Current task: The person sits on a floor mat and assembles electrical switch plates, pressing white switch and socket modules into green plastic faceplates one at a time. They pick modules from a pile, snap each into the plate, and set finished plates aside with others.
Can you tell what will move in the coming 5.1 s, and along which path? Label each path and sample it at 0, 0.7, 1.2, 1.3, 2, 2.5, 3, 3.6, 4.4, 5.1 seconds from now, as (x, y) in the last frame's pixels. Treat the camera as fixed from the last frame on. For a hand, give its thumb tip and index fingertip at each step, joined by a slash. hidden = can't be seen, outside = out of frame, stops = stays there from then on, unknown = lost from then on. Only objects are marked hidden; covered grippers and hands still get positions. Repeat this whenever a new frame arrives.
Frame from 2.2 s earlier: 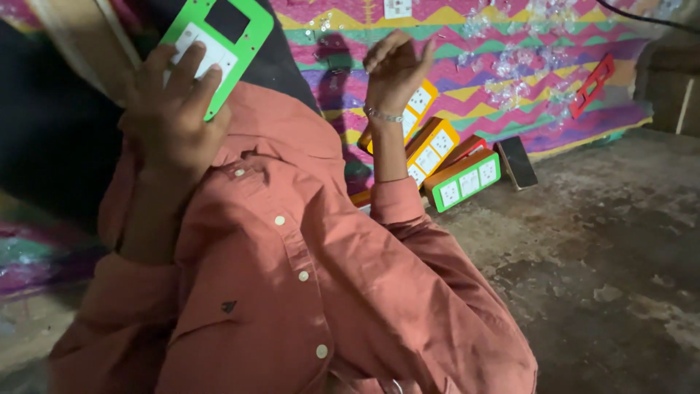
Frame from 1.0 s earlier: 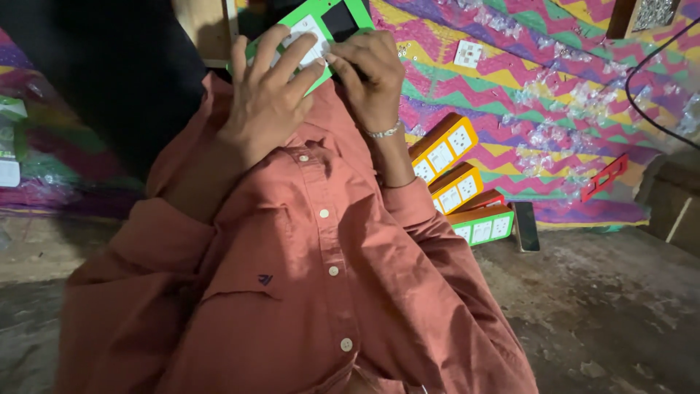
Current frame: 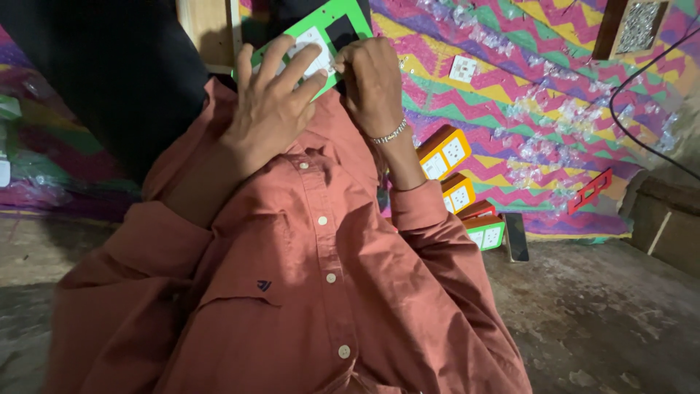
green plastic faceplate: (308, 50) (309, 51) (317, 51) (315, 47) (297, 46) (303, 47) (320, 41) (285, 41) (292, 40) (300, 39)
left hand: (310, 101)/(318, 78) (315, 100)/(317, 81) (312, 93)/(325, 62) (309, 89)/(320, 54) (287, 62)/(290, 17) (291, 64)/(298, 25) (310, 84)/(311, 47) (279, 54)/(270, 4) (295, 58)/(286, 30) (294, 63)/(293, 33)
right hand: (340, 64)/(343, 58) (331, 84)/(334, 68) (397, 72)/(399, 58) (423, 59)/(422, 53) (396, 53)/(401, 45) (399, 55)/(404, 52) (389, 62)/(385, 61) (420, 61)/(424, 51) (409, 61)/(413, 57) (407, 61)/(410, 61)

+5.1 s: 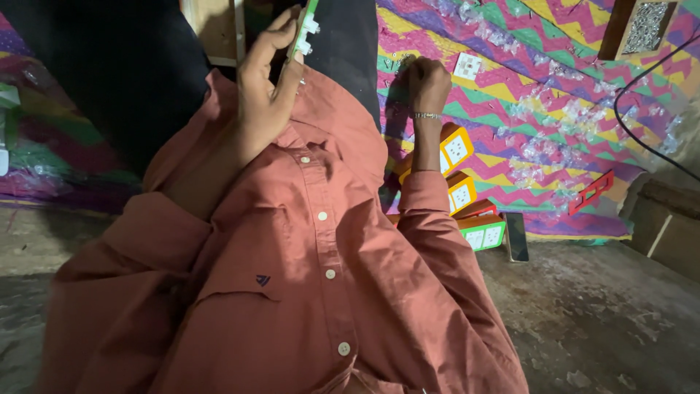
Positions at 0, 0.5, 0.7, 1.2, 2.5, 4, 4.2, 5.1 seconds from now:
green plastic faceplate: (303, 31) (305, 30) (307, 31) (304, 39) (308, 33) (330, 30) (334, 34) (338, 43)
left hand: (297, 55)/(296, 24) (297, 57)/(295, 19) (300, 57)/(299, 15) (306, 57)/(304, 20) (309, 55)/(307, 19) (325, 71)/(311, 24) (335, 84)/(290, 3) (327, 78)/(333, 35)
right hand: (411, 57)/(413, 56) (348, 46)/(351, 42) (322, 30)/(323, 23) (327, 29)/(326, 22) (322, 31)/(324, 22) (350, 30)/(344, 23) (347, 53)/(353, 34) (353, 68)/(358, 50)

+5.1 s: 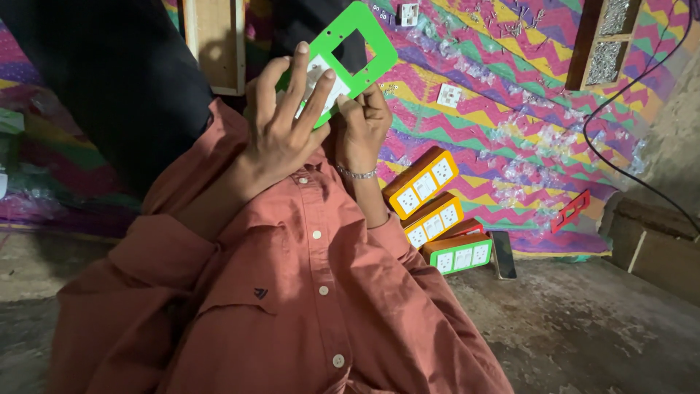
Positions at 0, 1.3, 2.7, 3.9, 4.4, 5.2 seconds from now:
green plastic faceplate: (331, 74) (341, 86) (331, 100) (325, 94) (334, 86) (331, 86)
left hand: (321, 105)/(328, 68) (333, 116)/(329, 77) outside (329, 130)/(324, 84) (323, 126)/(331, 81) (317, 126)/(326, 85)
right hand: (345, 96)/(349, 81) (351, 76)/(351, 83) (346, 87)/(350, 68) (326, 95)/(338, 70) (336, 93)/(345, 68) (330, 84)/(336, 79)

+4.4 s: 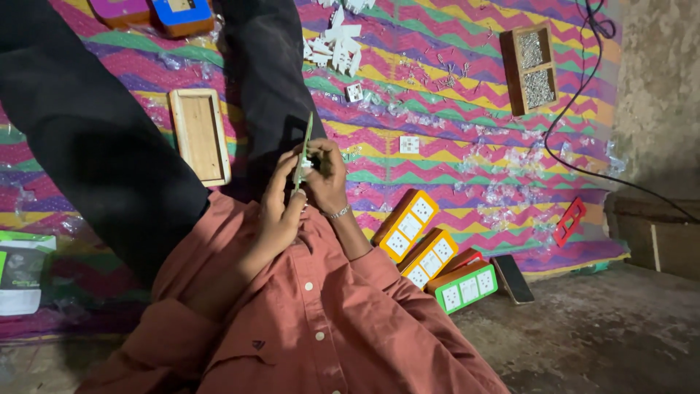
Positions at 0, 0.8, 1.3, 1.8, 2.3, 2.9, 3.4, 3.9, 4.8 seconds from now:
right hand: (306, 163)/(309, 143) (299, 158)/(304, 153) (295, 167)/(299, 150) (297, 166)/(303, 144) (299, 162)/(307, 154) (305, 157)/(315, 156) (300, 161)/(307, 154) (305, 162)/(311, 155) (305, 162)/(315, 158)

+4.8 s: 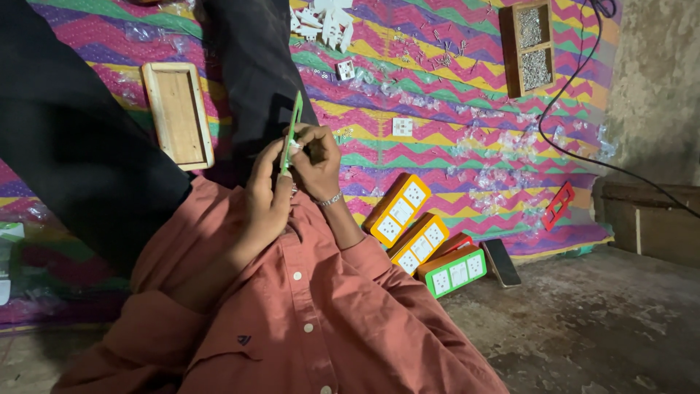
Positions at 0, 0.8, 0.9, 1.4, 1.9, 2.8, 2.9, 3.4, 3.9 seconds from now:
green plastic faceplate: (291, 140) (293, 143) (293, 142) (297, 146) (299, 147) (297, 143) (299, 144) (300, 153) (253, 138)
left hand: (284, 174)/(286, 140) (288, 174)/(285, 140) (289, 175)/(288, 143) (291, 176)/(286, 142) (296, 180)/(291, 145) (292, 176)/(287, 144) (294, 177)/(287, 143) (306, 199)/(289, 141) (271, 172)/(227, 107)
right hand: (293, 145)/(303, 141) (299, 138)/(309, 137) (299, 138)/(310, 137) (305, 139)/(317, 139) (306, 142)/(316, 140) (305, 136)/(314, 132) (308, 134)/(318, 133) (311, 150)/(326, 141) (383, 122)/(407, 103)

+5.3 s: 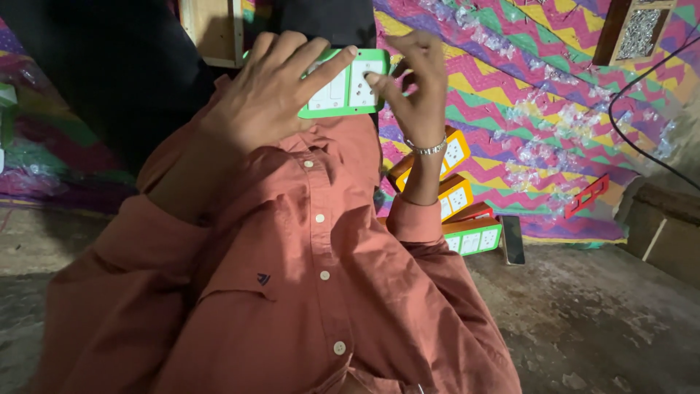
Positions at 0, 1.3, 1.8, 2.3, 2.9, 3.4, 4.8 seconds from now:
white socket module: (365, 83) (356, 86) (356, 89) (358, 89) (358, 87) (357, 89) (327, 34)
left hand: (327, 119)/(350, 53) (331, 114)/(329, 52) (342, 137)/(343, 73) (349, 119)/(336, 75) (344, 111)/(338, 73) (344, 110)/(339, 73) (313, 75)/(343, 54)
right hand: (376, 75)/(390, 50) (414, 94)/(419, 87) (382, 61)/(387, 48) (383, 54)/(388, 55) (367, 84)/(370, 84) (362, 77)/(369, 76) (399, 47)/(406, 51)

